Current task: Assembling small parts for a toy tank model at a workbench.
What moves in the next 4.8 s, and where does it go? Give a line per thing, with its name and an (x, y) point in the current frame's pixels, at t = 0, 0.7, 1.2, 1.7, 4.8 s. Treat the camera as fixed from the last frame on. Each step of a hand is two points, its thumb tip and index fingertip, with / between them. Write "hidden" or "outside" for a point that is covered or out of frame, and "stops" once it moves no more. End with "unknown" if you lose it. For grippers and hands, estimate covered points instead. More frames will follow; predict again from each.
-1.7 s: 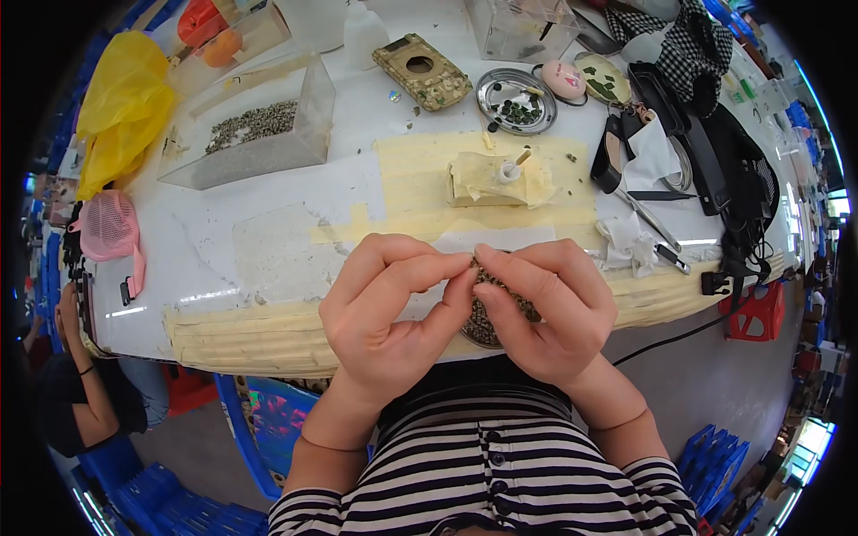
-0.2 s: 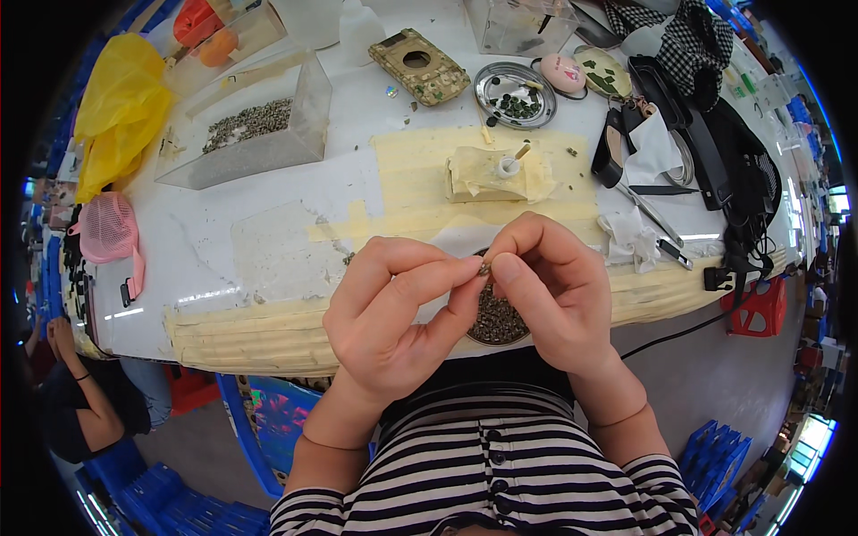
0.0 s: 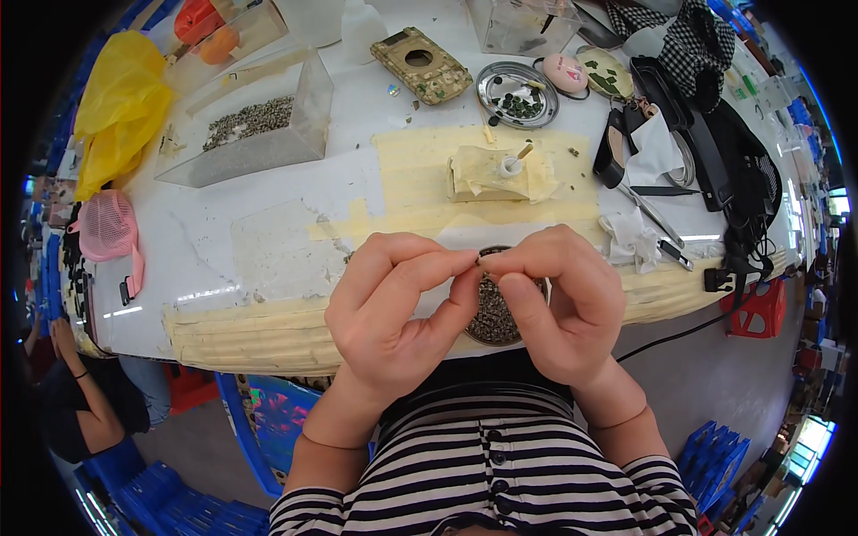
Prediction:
right hand: (494, 279)/(490, 262) (485, 286)/(486, 250) (484, 285)/(482, 238) (488, 286)/(488, 248) (487, 305)/(483, 262)

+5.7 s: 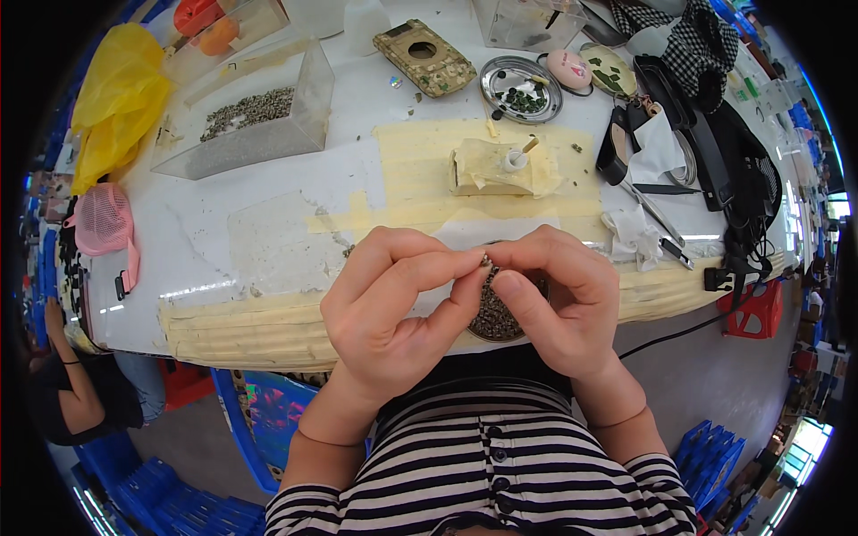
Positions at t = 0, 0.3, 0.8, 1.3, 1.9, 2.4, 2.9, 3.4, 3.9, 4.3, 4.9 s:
small camouflage model part: hidden hidden hidden hidden hidden hidden (443, 274) (478, 252) (471, 261) (466, 268) (477, 271)
left hand: (469, 273)/(469, 252) (469, 273)/(468, 252) (475, 279)/(480, 264) (399, 265)/(397, 250) (380, 267)/(382, 256) (450, 284)/(449, 271) (431, 277)/(419, 265) (438, 285)/(435, 261) (439, 279)/(446, 249) (450, 281)/(457, 263) (469, 287)/(459, 263)
right hand: (490, 282)/(486, 251) (491, 278)/(491, 245) (538, 260)/(533, 231) (548, 269)/(541, 246) (536, 276)/(527, 256) (474, 282)/(465, 273) (455, 264)/(447, 273) (485, 264)/(484, 243) (483, 280)/(462, 243) (485, 270)/(470, 239) (489, 273)/(489, 258)

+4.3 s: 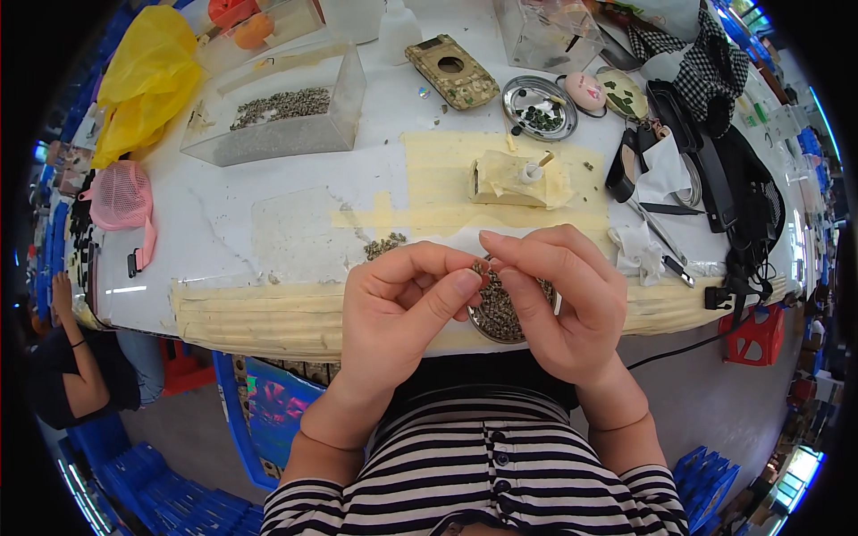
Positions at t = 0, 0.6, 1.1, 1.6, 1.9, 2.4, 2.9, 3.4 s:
small camouflage model part: (481, 268) (491, 271) (489, 274) (491, 280) (492, 284) (488, 282) (488, 274) (493, 269)
left hand: (466, 279)/(473, 264) (482, 287)/(475, 263) (480, 294)/(482, 269) (477, 298)/(480, 274) (488, 301)/(482, 272) (474, 286)/(476, 268) (469, 283)/(470, 270) (476, 276)/(479, 261)
right hand: (499, 271)/(488, 240) (502, 274)/(504, 259) (506, 282)/(502, 267) (500, 278)/(501, 262) (503, 281)/(497, 266) (505, 284)/(483, 274) (508, 290)/(492, 262) (511, 283)/(503, 256)

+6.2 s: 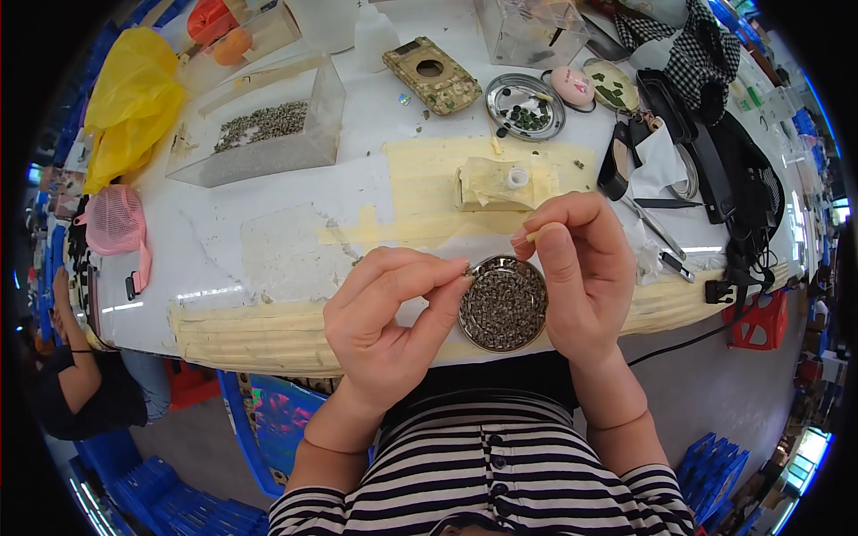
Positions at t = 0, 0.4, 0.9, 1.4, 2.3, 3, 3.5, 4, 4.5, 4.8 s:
small camouflage model part: (466, 269) (465, 272) (469, 282) (471, 289) (466, 280) (463, 281) (470, 287) (477, 293) (464, 283) (473, 294)
wooden-handled glue applicator: (532, 236) (543, 169) (535, 172) stops
left hand: (454, 284)/(455, 264) (456, 281)/(455, 262) (463, 289)/(459, 271) (460, 293)/(461, 275) (462, 288)/(458, 270) (457, 288)/(455, 272) (469, 301)/(474, 284) (464, 293)/(465, 281) (454, 289)/(451, 273) unknown
right hand: (537, 233)/(533, 223) (549, 169)/(564, 166) (473, 292)/(474, 277) (470, 307)/(463, 287) (473, 310)/(477, 285) (468, 320)/(465, 287) (486, 295)/(482, 291) (486, 296)/(473, 289) (476, 308)/(468, 270) (477, 307)/(469, 282)

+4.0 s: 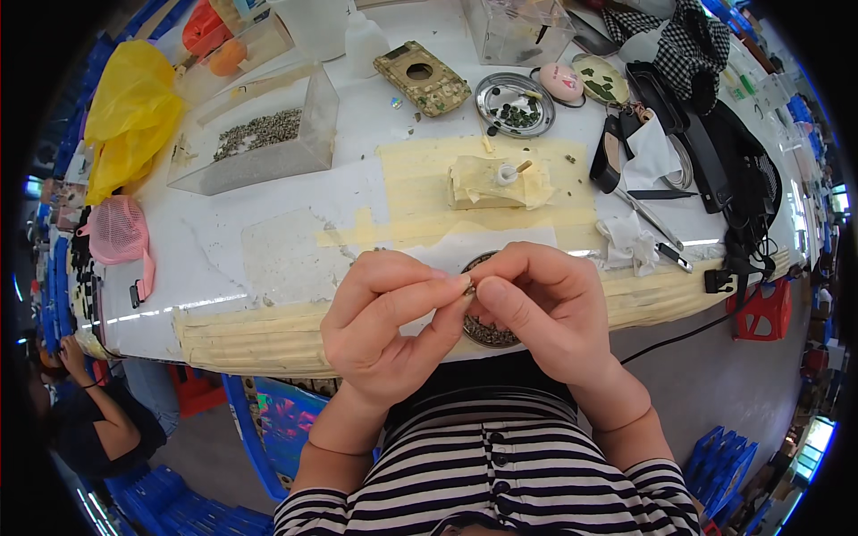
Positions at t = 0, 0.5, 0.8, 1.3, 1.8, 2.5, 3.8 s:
right hand: (478, 291)/(466, 285) (470, 303)/(460, 266) (471, 302)/(462, 277) (466, 302)/(464, 261) (465, 313)/(466, 281) (468, 308)/(469, 278) (465, 298)/(472, 274)

